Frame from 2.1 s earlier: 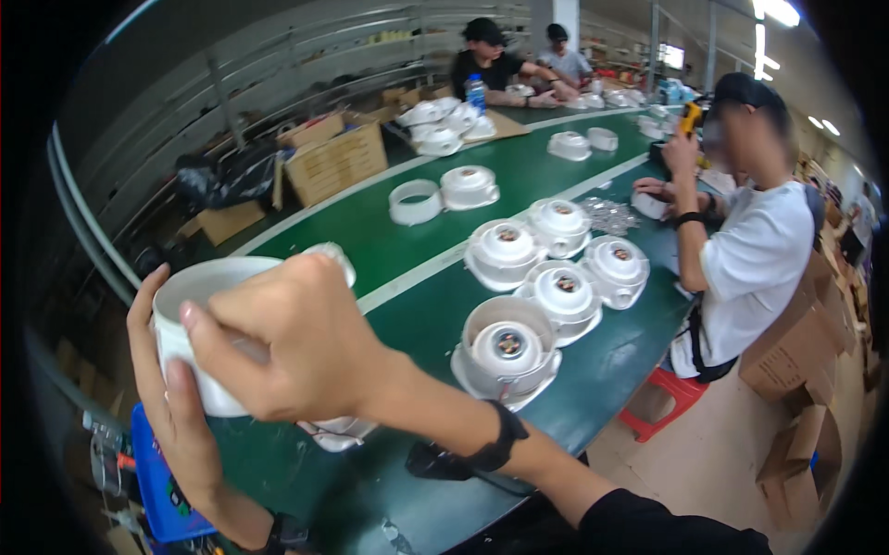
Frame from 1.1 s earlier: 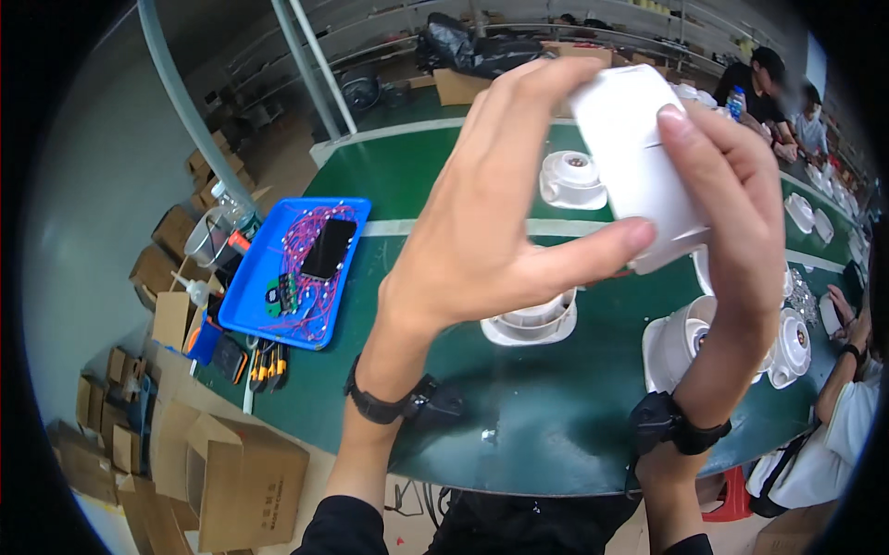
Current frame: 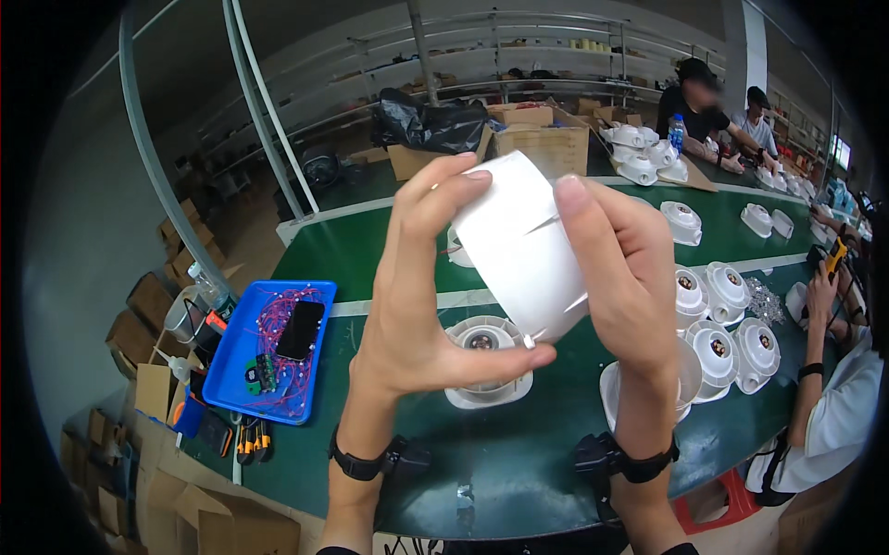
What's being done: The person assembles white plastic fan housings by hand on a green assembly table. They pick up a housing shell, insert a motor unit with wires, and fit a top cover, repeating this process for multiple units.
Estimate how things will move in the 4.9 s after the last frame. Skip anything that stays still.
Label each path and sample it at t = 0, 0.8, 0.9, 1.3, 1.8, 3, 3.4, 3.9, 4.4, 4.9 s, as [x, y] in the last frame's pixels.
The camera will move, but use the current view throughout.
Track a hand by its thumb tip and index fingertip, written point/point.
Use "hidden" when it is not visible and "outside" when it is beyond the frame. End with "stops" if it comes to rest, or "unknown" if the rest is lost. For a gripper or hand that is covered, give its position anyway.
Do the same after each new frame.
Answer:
white plastic ring shell with red wire: [525, 247] [496, 229] [494, 234] [487, 271] [525, 263] [557, 256] [536, 255] [524, 241] [516, 251] [517, 250]
left hand: [531, 346]/[465, 168] [441, 233]/[425, 163] [426, 236]/[422, 164] [460, 252]/[456, 216] [505, 286]/[465, 177] [497, 296]/[475, 173] [553, 312]/[454, 160] [544, 283]/[473, 173] [507, 243]/[459, 168] [503, 241]/[486, 178]
right hand: [551, 208]/[530, 238] [549, 196]/[551, 237] [552, 201]/[554, 241] [583, 182]/[561, 233] [545, 183]/[549, 231] [626, 185]/[626, 253] [633, 188]/[625, 252] [585, 169]/[576, 238] [572, 170]/[572, 234] [569, 172]/[565, 231]

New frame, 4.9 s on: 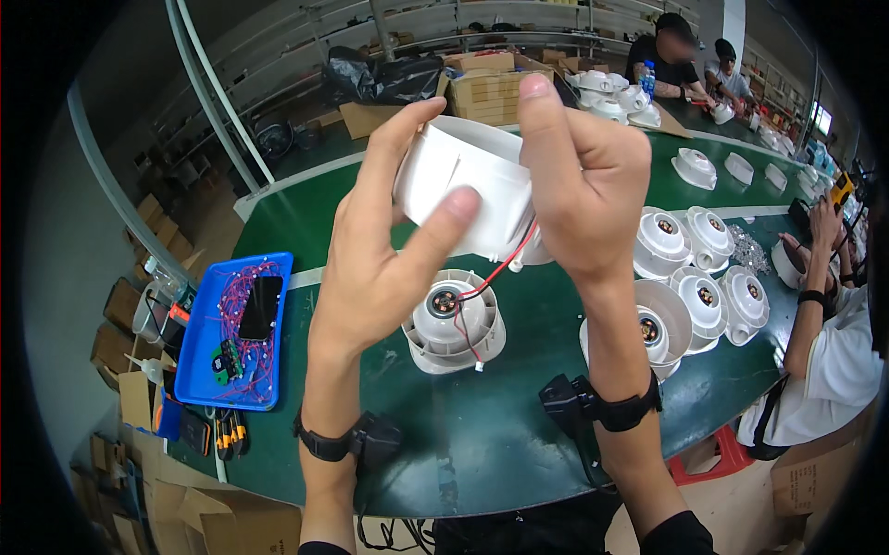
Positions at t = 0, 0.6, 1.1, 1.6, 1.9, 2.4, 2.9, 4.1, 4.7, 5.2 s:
white plastic ring shell with red wire: [469, 187] [472, 193] [467, 197] [460, 196] [349, 212] [427, 180] stops
white fan housing with motor: [453, 321] [453, 321] [453, 321] [453, 321] [453, 321] [448, 320] [438, 226] [449, 219] [519, 181] [519, 181]
left hand: [449, 175]/[427, 107] [487, 263]/[425, 99] [494, 262]/[436, 115] [437, 236]/[408, 206] [362, 229]/[343, 214] [441, 272]/[442, 266] [401, 223]/[401, 224] [408, 223]/[408, 217] [366, 223]/[371, 227] [427, 218]/[427, 216]
right hand: [528, 86]/[528, 161] [521, 94]/[529, 162] [491, 109]/[509, 175] [478, 125]/[490, 154] [497, 114]/[499, 155] [471, 128]/[483, 173] [470, 129]/[485, 178] [454, 137]/[477, 185] [456, 137]/[476, 185] [472, 131]/[490, 179]

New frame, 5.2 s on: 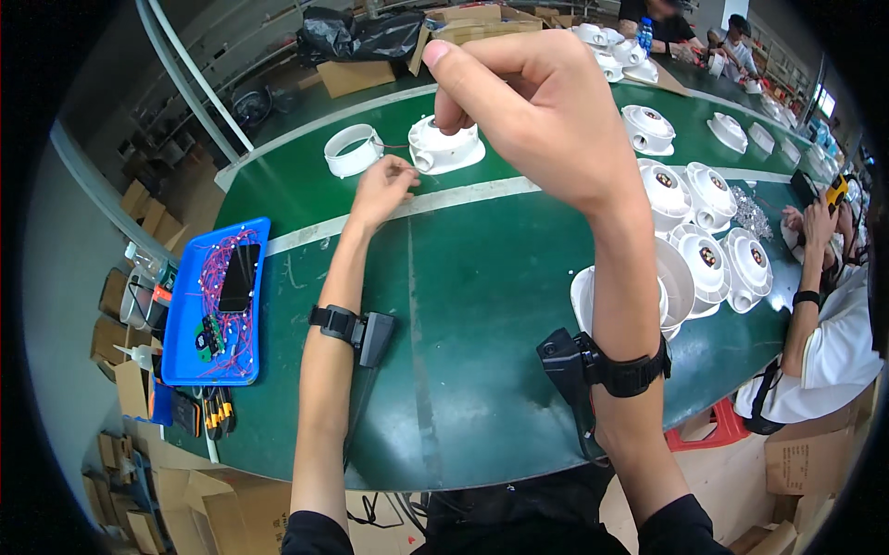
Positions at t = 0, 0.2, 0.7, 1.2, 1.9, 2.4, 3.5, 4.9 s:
white plastic ring shell with red wire: [671, 283] [671, 283] [671, 283] [671, 283] [663, 284] [464, 282] [408, 187] [404, 121]
white fan housing with motor: [585, 297] [585, 297] [585, 297] [585, 297] [644, 303] [498, 315] stops
left hand: [405, 173]/[406, 171] [385, 186]/[381, 196] [379, 202]/[367, 205] [356, 179]/[355, 181] [595, 325]/[611, 302] [451, 306]/[456, 283] [384, 204]/[382, 192] [299, 107]/[379, 91]
right hand: [428, 63]/[455, 117] [448, 43]/[477, 109] [417, 76]/[464, 130] [395, 102]/[427, 135] [424, 411]/[437, 386] [532, 493]/[530, 457] [544, 459]/[535, 424] [489, 52]/[490, 133]

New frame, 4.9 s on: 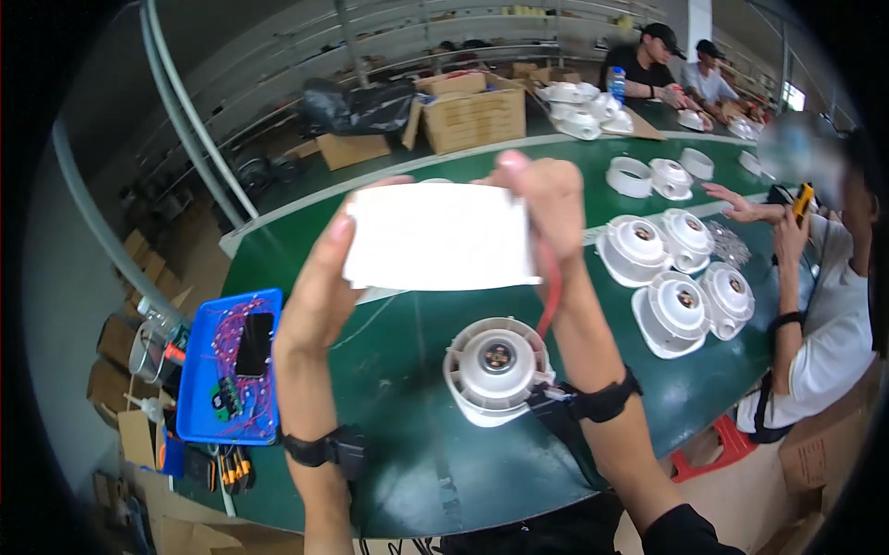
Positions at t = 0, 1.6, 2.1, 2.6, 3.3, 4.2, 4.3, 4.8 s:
white plastic ring shell with red wire: [442, 236] [476, 204] hidden hidden [336, 245] [345, 245] stops
white fan housing with motor: [497, 368] [497, 368] [497, 368] [497, 368] [497, 368] [432, 255] [407, 237] [411, 218]
left hand: [345, 207]/[400, 183] [413, 184]/[405, 149] unknown
right hand: [497, 163]/[498, 226] [572, 153]/[545, 142] unknown

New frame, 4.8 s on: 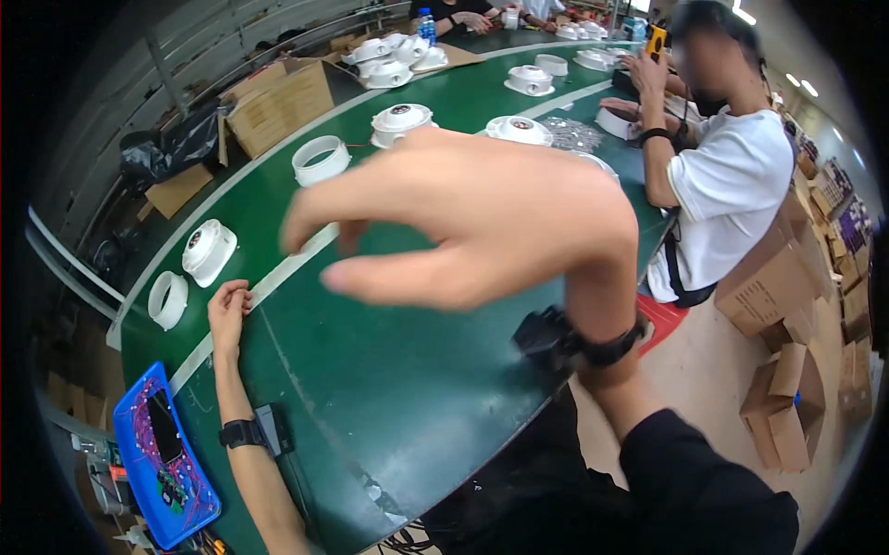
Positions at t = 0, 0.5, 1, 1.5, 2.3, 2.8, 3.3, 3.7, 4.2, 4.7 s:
white fan housing with motor: [457, 166] [457, 166] [455, 165] [370, 259] [229, 353] [215, 357] stops
white fan housing with motor: [526, 219] [526, 219] [520, 244] [417, 375] [270, 434] stops
white fan housing with motor: [565, 181] [576, 178] [564, 185] [472, 269] [323, 363] stops
white fan housing with motor: [517, 133] [517, 133] [517, 133] [517, 133] [514, 143] [457, 200] [206, 245] [123, 297] [108, 311] [122, 289]
left hand: [242, 287]/[249, 283] [263, 256]/[264, 239] [503, 199]/[493, 175] [380, 322]/[370, 316] [244, 391]/[242, 387] [312, 420]/[309, 374] [182, 280]/[133, 218] [99, 343]/[95, 215] [114, 408]/[81, 233] [162, 388]/[74, 236]
right hand: [364, 267]/[341, 238] [546, 190]/[551, 167] [537, 209]/[529, 181] [436, 317]/[418, 276] [504, 170]/[501, 147] [457, 205]/[462, 194] [235, 191]/[246, 184] [158, 261]/[172, 235] [156, 311]/[139, 205] [156, 297]/[148, 150]

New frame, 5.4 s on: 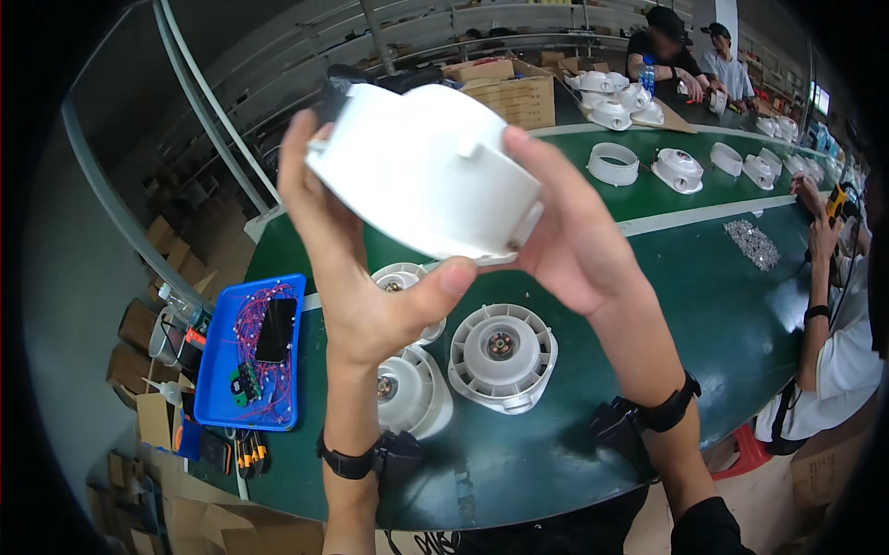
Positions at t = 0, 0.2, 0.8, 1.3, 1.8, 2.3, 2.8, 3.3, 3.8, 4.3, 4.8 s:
white fan housing with motor: [428, 173] [438, 202] [361, 210] [430, 210] [410, 226] [408, 239] [423, 240] [432, 242] [414, 309] [457, 327] [455, 207]
left hand: [455, 263]/[299, 128] [460, 236]/[366, 132] [404, 216]/[380, 143] [458, 272]/[425, 181] [449, 265]/[423, 181] [451, 258]/[434, 188] [459, 259]/[441, 188] [464, 264]/[447, 194] [434, 322]/[417, 261] [390, 258]/[384, 224] [326, 265]/[330, 238]
right hand: [520, 126]/[466, 143] [537, 127]/[501, 133] [581, 174]/[547, 123] [489, 203]/[506, 95] [460, 209]/[489, 98] [472, 203]/[469, 132] [472, 212]/[475, 146] [481, 208]/[478, 162] [459, 266]/[458, 256] [498, 233]/[492, 250] [497, 176]/[497, 183]

